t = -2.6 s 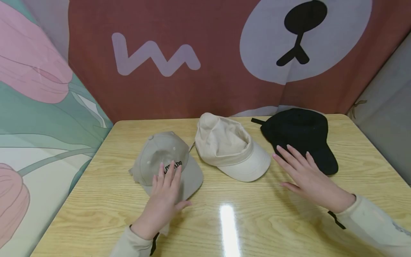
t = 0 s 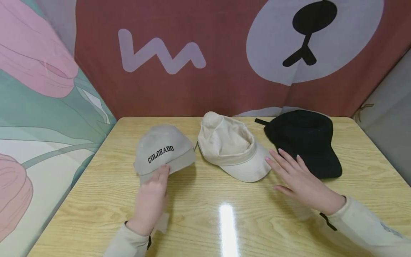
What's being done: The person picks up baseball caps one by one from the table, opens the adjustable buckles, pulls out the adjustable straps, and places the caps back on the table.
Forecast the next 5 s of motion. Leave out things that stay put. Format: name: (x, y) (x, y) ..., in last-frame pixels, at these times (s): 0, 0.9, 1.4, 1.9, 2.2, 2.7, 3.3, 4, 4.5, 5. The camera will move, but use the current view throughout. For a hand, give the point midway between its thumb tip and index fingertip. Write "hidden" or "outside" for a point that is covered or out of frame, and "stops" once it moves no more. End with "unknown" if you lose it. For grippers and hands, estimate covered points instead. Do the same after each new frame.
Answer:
gray-beige Colorado baseball cap: (164, 151) (160, 141) (162, 140) (162, 139) (163, 139) (165, 139) (169, 140) (173, 141) (175, 141) (180, 142)
left hand: (164, 176) (144, 164) (141, 164) (140, 164) (139, 165) (139, 166) (139, 167) (141, 166) (144, 167) (149, 166)
right hand: (272, 173) (269, 172) (265, 171) (263, 172) (262, 172) (261, 170) (260, 169) (256, 167) (255, 165) (251, 164)

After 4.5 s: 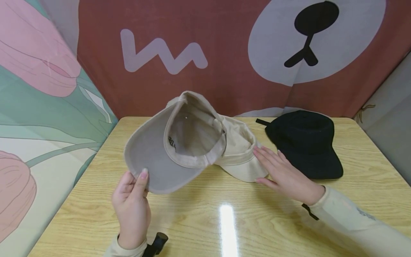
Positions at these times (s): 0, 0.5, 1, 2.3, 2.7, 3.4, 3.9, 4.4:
gray-beige Colorado baseball cap: (177, 141) (182, 142) (184, 144) (206, 143) (210, 145) (216, 152) (219, 157) (223, 164)
left hand: (147, 167) (151, 166) (153, 167) (174, 170) (184, 178) (193, 183) (196, 184) (198, 181)
right hand: (257, 165) (253, 164) (250, 164) (246, 148) (253, 142) (260, 128) (258, 124) (256, 125)

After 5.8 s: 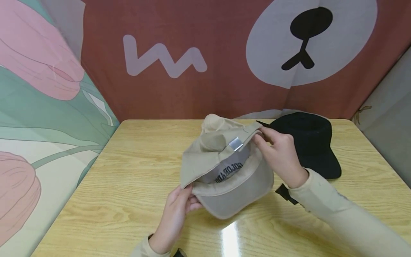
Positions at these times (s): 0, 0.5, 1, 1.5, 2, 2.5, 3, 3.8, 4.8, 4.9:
gray-beige Colorado baseball cap: (227, 170) (227, 171) (229, 172) (230, 171) (236, 170) (237, 170) (238, 175) (236, 178) (235, 181) (235, 182)
left hand: (198, 184) (201, 183) (201, 182) (203, 182) (208, 184) (204, 169) (208, 156) (221, 142) (227, 149) (227, 150)
right hand: (256, 135) (250, 137) (238, 139) (248, 145) (252, 137) (250, 138) (244, 139) (241, 141) (236, 147) (237, 150)

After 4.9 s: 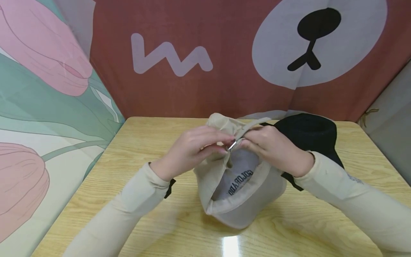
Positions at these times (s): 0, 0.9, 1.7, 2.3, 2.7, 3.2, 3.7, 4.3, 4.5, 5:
gray-beige Colorado baseball cap: (238, 181) (239, 187) (238, 182) (236, 176) (230, 178) (231, 182) (233, 185) stops
left hand: (231, 149) (231, 165) (230, 154) (227, 152) (224, 146) (226, 146) (227, 145) stops
right hand: (241, 149) (237, 159) (241, 148) (241, 144) (242, 138) stops

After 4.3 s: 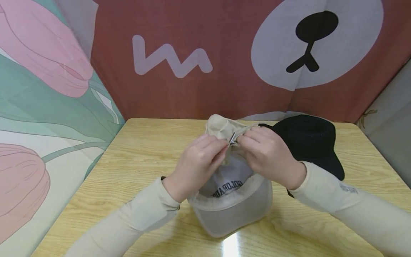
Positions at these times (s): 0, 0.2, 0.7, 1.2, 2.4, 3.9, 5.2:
gray-beige Colorado baseball cap: (230, 186) (230, 186) (231, 187) (232, 185) (231, 182) (232, 181) (235, 179)
right hand: (242, 141) (240, 144) (241, 141) (242, 141) (246, 140) (247, 138) (252, 136)

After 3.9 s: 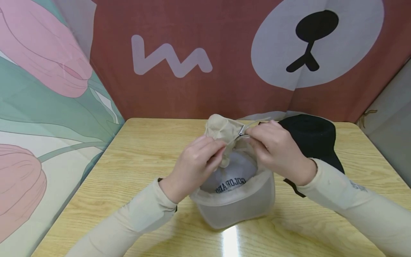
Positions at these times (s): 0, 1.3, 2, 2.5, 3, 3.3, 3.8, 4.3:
gray-beige Colorado baseball cap: (232, 181) (235, 179) (236, 178) (235, 178) (236, 176) stops
right hand: (248, 137) (252, 135) (254, 135) (255, 134) (256, 133) (259, 132) stops

